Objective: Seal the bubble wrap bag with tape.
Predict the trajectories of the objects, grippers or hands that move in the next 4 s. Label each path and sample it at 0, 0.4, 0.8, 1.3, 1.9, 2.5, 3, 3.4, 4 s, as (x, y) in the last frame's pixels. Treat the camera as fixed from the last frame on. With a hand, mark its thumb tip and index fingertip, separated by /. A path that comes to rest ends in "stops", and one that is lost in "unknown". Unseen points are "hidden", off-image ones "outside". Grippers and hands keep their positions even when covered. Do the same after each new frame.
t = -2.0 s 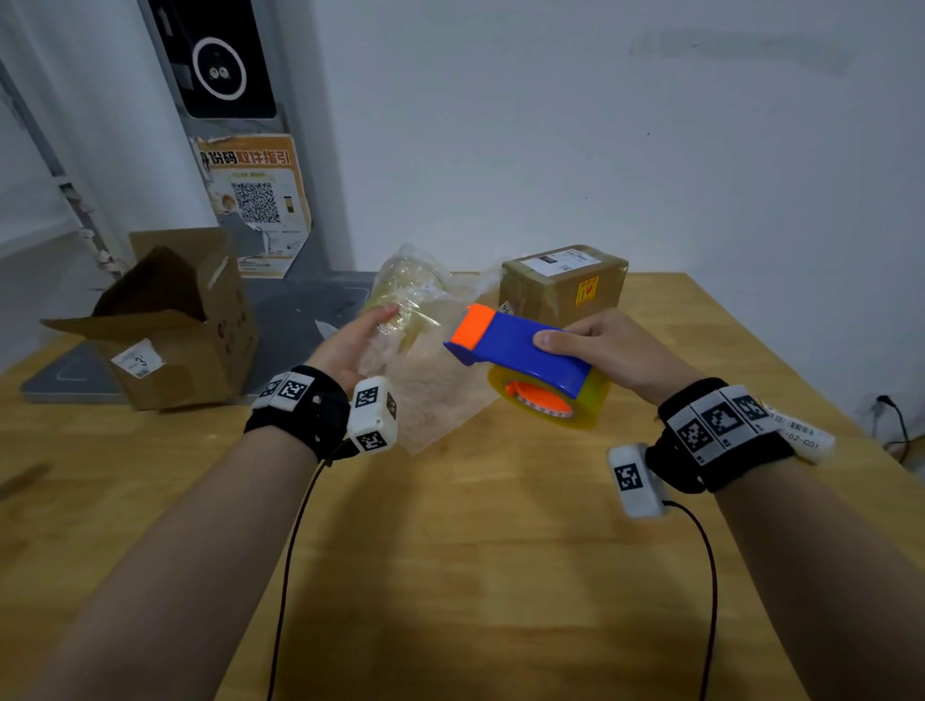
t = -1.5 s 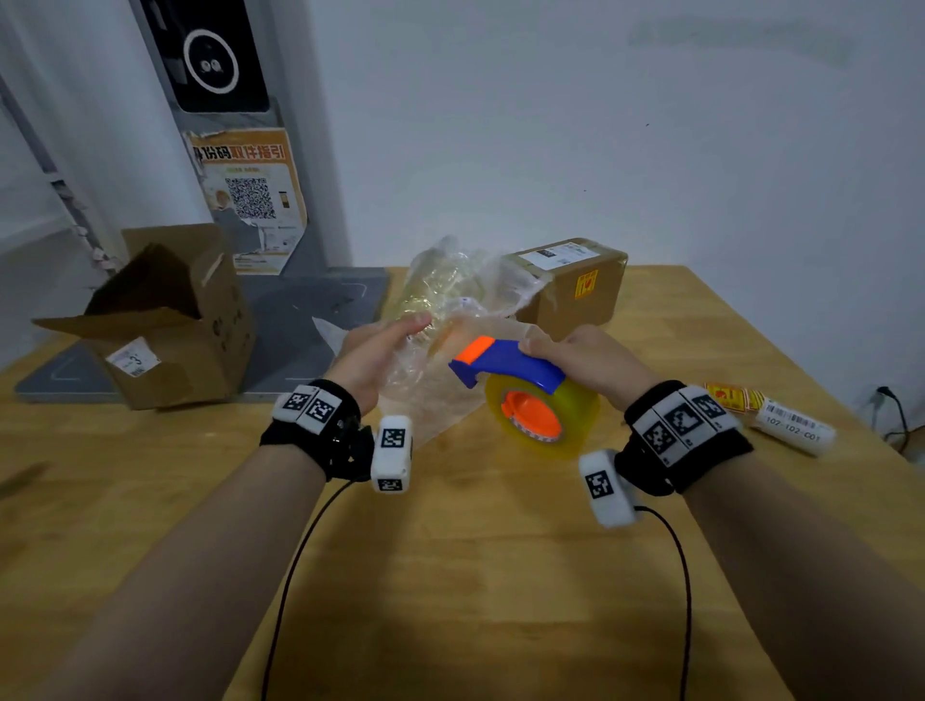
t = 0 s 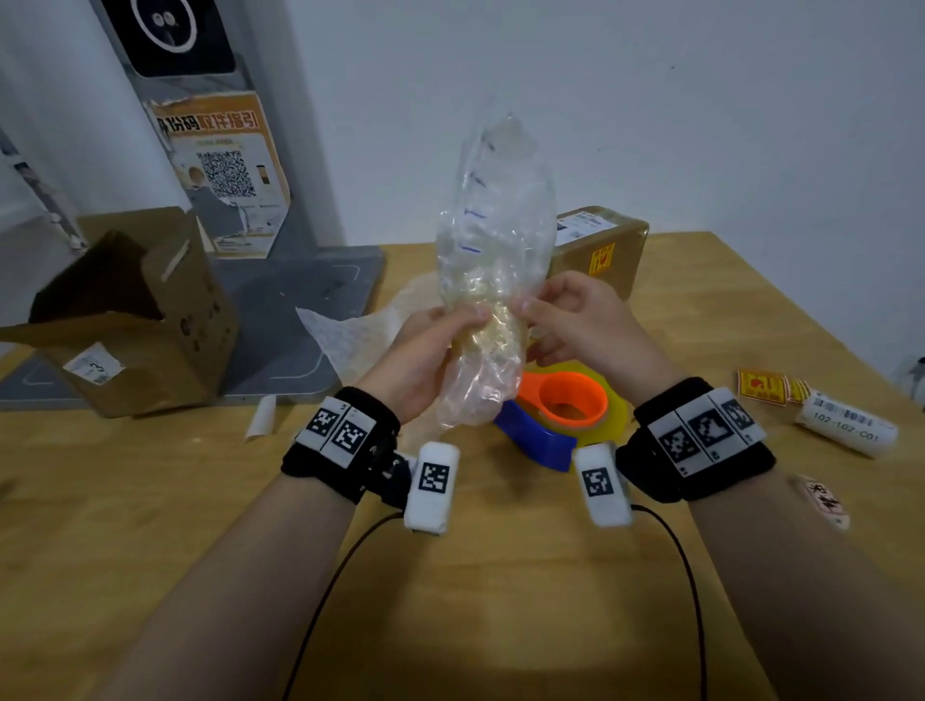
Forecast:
bubble-wrapped glass cup: (487, 296) (483, 292) (486, 303) (473, 284) (488, 291) (480, 299) (489, 303) (448, 290) (434, 272)
left hand: (491, 316)/(496, 317) (503, 334)/(494, 313) (519, 340)/(487, 290) (500, 347)/(460, 292) (501, 350)/(468, 281) (490, 354)/(465, 275) (515, 360)/(482, 279) (469, 285)/(450, 273) (440, 249)/(461, 266)
right hand: (511, 301)/(529, 304) (528, 279)/(553, 270) (519, 263)/(502, 252) (479, 263)/(512, 314) (500, 270)/(508, 275) (471, 234)/(445, 272) (469, 239)/(458, 271) (525, 235)/(525, 254) (478, 316)/(518, 326)

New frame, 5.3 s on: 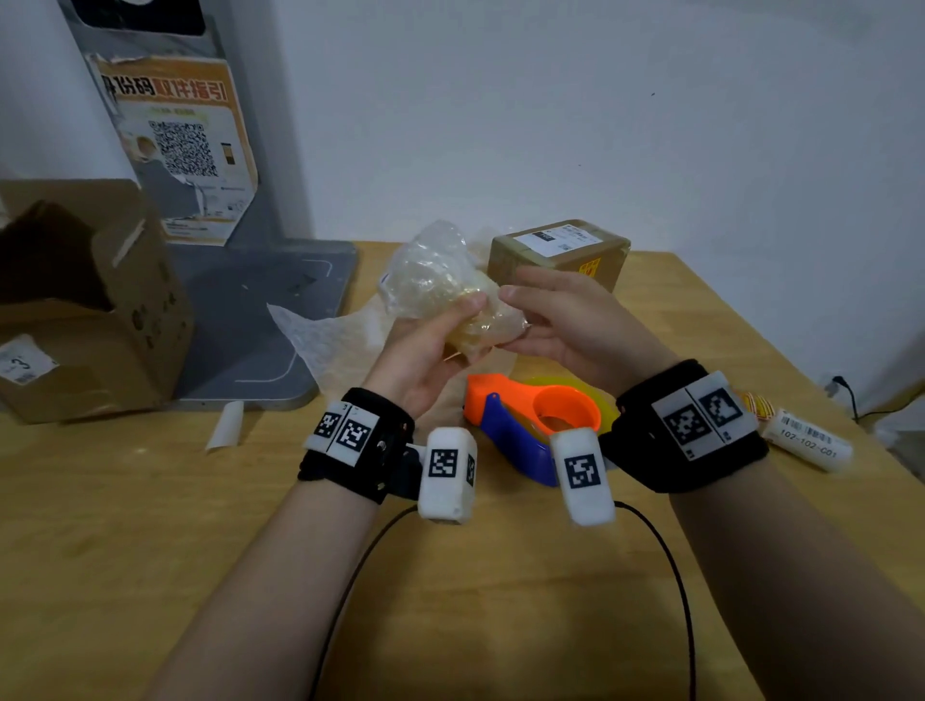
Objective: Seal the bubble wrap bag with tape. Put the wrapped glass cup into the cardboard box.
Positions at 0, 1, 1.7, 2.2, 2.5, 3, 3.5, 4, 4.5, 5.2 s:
bubble-wrapped glass cup: (448, 289) (466, 248) (445, 246) (566, 165) (609, 150) (424, 261) (501, 307) (433, 362) (401, 417) (402, 442)
cardboard box with flaps and black lettering: (87, 308) (87, 308) (75, 292) (314, 191) (367, 326) (401, 442) (403, 471) (401, 471) (409, 464) (410, 466)
left hand: (482, 303)/(480, 304) (175, 255)/(228, 310) (144, 321)/(129, 344) (177, 248)/(205, 248) (187, 328)/(185, 354) (186, 442)/(220, 433) (312, 419)/(324, 393) (367, 570)/(349, 388) (368, 565)/(320, 394) (253, 418)/(213, 403)
right hand: (498, 296)/(493, 285) (461, 278)/(467, 257) (436, 279)/(452, 257) (555, 217)/(553, 199) (598, 213)/(589, 190) (414, 345)/(447, 260) (499, 351)/(507, 309) (455, 444)/(457, 341) (425, 465)/(436, 384) (526, 366)/(557, 314)

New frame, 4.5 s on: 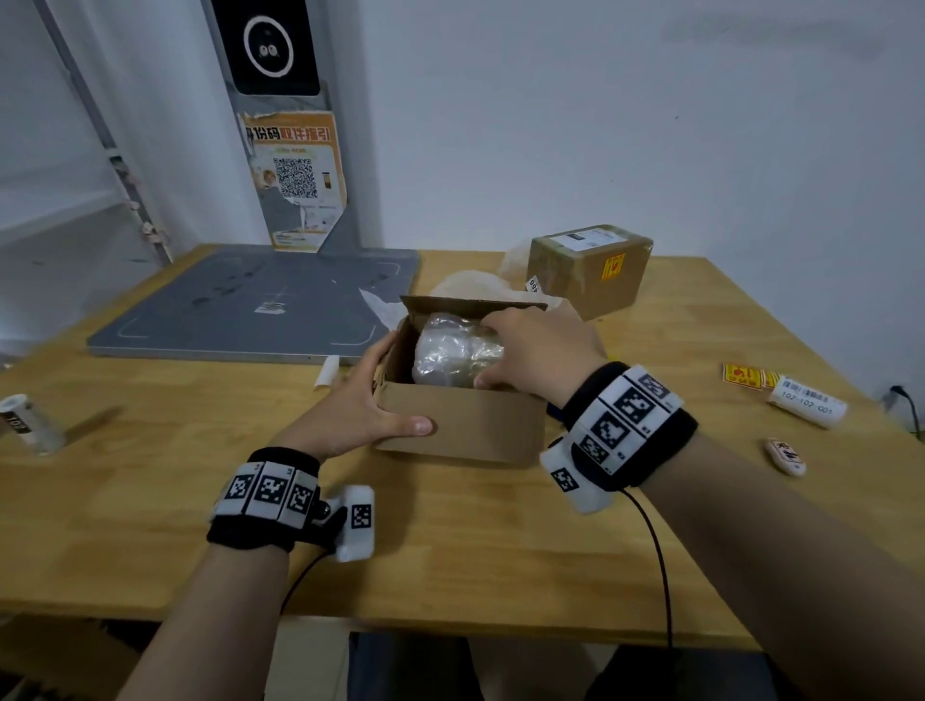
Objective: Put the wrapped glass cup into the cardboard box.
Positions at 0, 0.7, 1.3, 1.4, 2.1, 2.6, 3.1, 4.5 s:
bubble-wrapped glass cup: (458, 351) (458, 372) (409, 284) hidden hidden hidden hidden hidden
cardboard box with flaps and black lettering: (462, 390) (463, 390) (435, 301) (423, 262) (408, 216) (390, 184) (426, 239) (454, 328)
white bubble wrap sheet: (465, 286) (465, 286) (465, 286) (465, 286) (463, 316) (466, 282) (543, 181) (511, 132)
left hand: (436, 428)/(403, 331) (362, 339)/(331, 337) (336, 290)/(342, 293) (337, 268)/(342, 266) (338, 223)/(334, 226) (319, 204)/(314, 213) (357, 252)/(348, 256) (434, 78)/(407, 105)
right hand: (475, 377)/(484, 327) (547, 308)/(573, 277) (593, 237)/(552, 268) (544, 269)/(530, 284) (423, 355)/(423, 354) (476, 239)/(469, 242) (569, 169)/(560, 143) (591, 146)/(579, 112)

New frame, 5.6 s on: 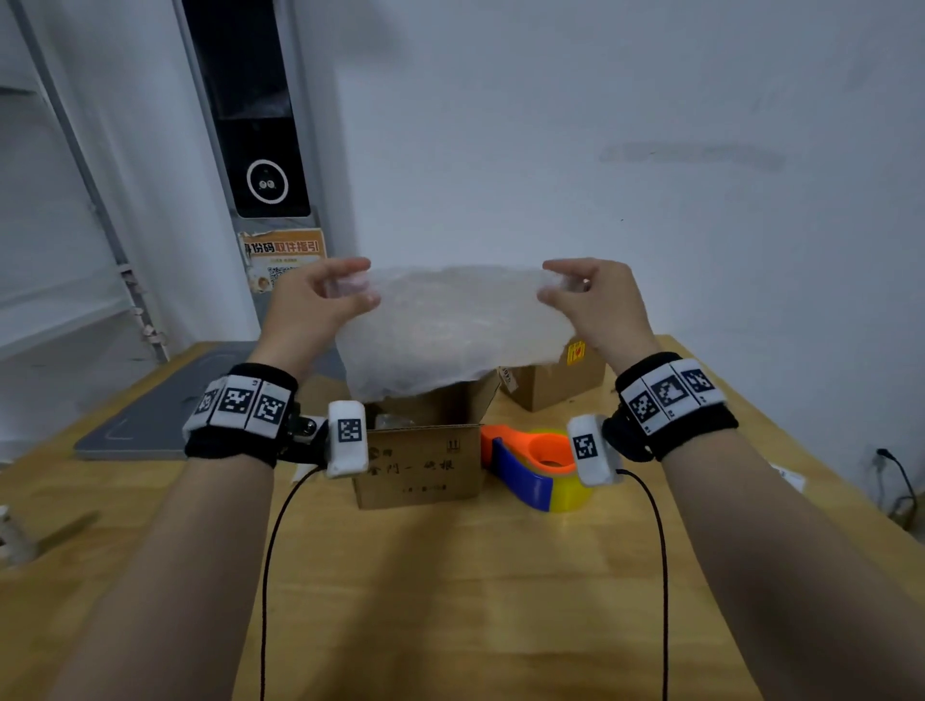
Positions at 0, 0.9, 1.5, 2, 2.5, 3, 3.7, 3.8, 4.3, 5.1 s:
white bubble wrap sheet: (451, 325) (488, 298) (394, 307) (419, 384) (418, 389) (418, 404) (405, 414) (407, 414) (420, 422) (420, 422)
left hand: (378, 287)/(368, 261) (483, 248)/(454, 255) (348, 327)/(349, 324) (367, 412)/(385, 421) (362, 400)/(359, 396) (385, 424)/(385, 421) (390, 449)/(376, 431) (391, 448)/(378, 429) (403, 380)/(400, 358) (504, 255)/(505, 279)
right hand: (539, 285)/(545, 263) (500, 251)/(474, 282) (429, 324)/(464, 314) (469, 404)/(440, 422) (461, 363)/(454, 362) (448, 417)/(463, 435) (421, 415)/(423, 426) (422, 413)/(426, 432) (434, 362)/(444, 381) (517, 309)/(520, 319)

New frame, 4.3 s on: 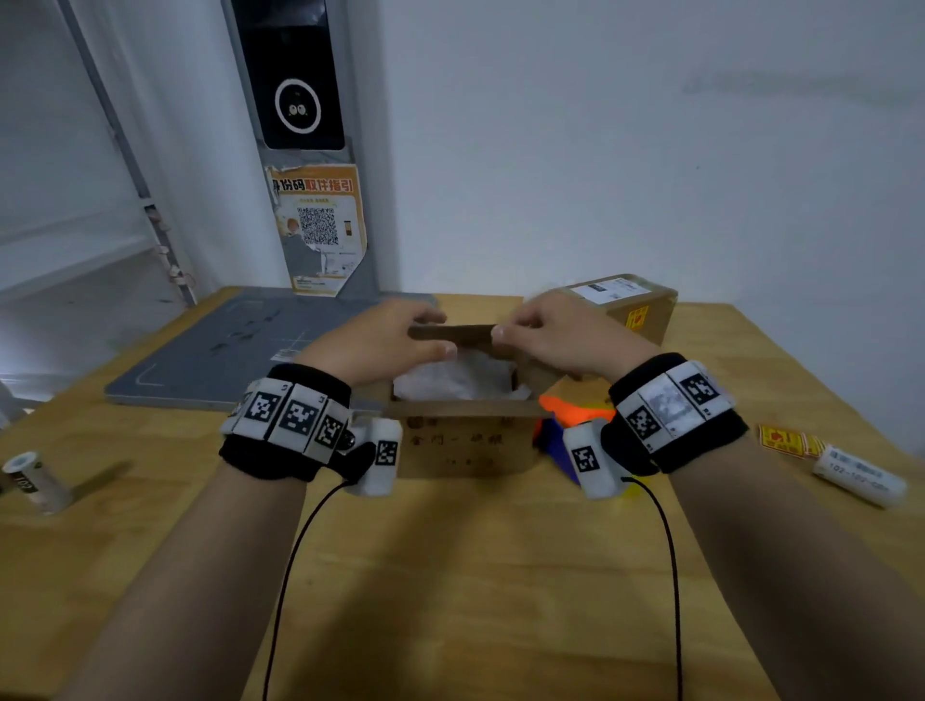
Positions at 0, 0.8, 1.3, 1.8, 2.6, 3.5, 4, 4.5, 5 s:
small crumpled clear plastic wrap: (544, 305) (544, 305) (544, 305) (544, 305) (563, 236) (484, 329) (462, 370) (457, 381) (455, 379)
left hand: (457, 344)/(452, 318) (569, 202)/(566, 231) (571, 247)/(568, 259) (545, 283)/(535, 299) (564, 183)/(567, 177) (460, 298)/(469, 295) (444, 380)/(455, 379) (433, 392)/(439, 400) (450, 364)/(444, 407)
right hand: (495, 326)/(503, 348) (576, 267)/(577, 278) (601, 279)/(590, 280) (611, 285)/(601, 283) (598, 208)/(609, 188) (493, 319)/(496, 309) (472, 385)/(500, 387) (457, 356)/(486, 387) (457, 365)/(484, 397)

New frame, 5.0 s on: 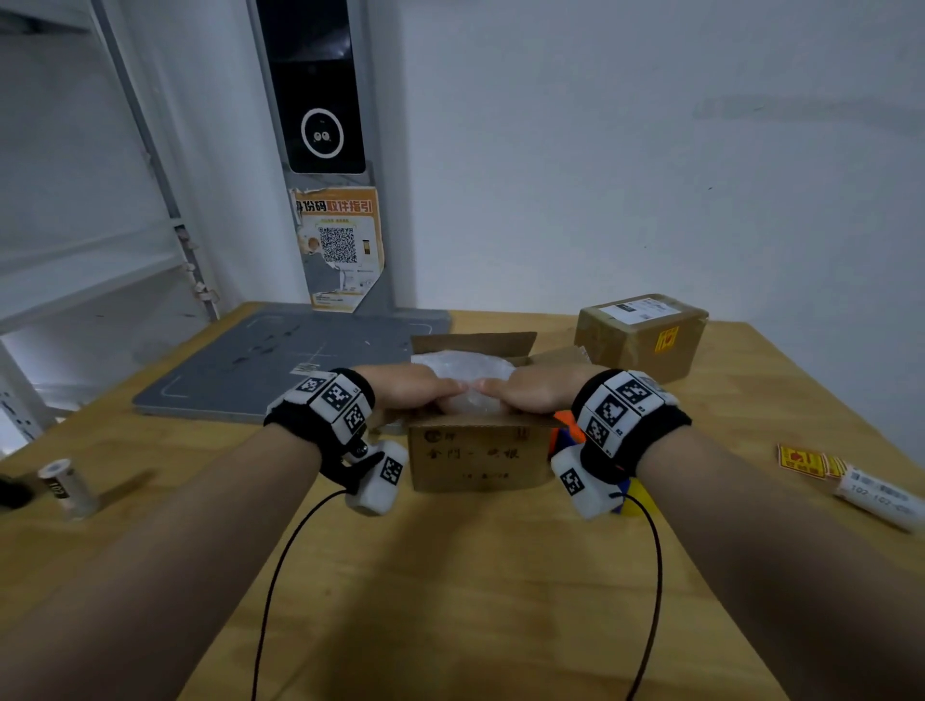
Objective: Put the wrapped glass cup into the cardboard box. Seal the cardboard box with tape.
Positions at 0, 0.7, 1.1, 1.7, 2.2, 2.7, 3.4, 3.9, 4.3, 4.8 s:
left hand: (466, 380)/(459, 422) (408, 333)/(407, 339) (412, 335)/(414, 340) (430, 370)/(447, 373) (431, 340)/(451, 359) (410, 372)/(457, 391) (450, 384)/(428, 360) (461, 391)/(458, 339) (497, 388)/(476, 369) (481, 382)/(479, 374)
right hand: (473, 380)/(499, 413) (440, 392)/(452, 403) (480, 329)/(477, 317) (534, 290)/(549, 311) (543, 331)/(508, 381) (563, 334)/(510, 398) (538, 355)/(543, 352) (509, 392)/(534, 359) (537, 383)/(560, 413) (586, 477)/(617, 469)

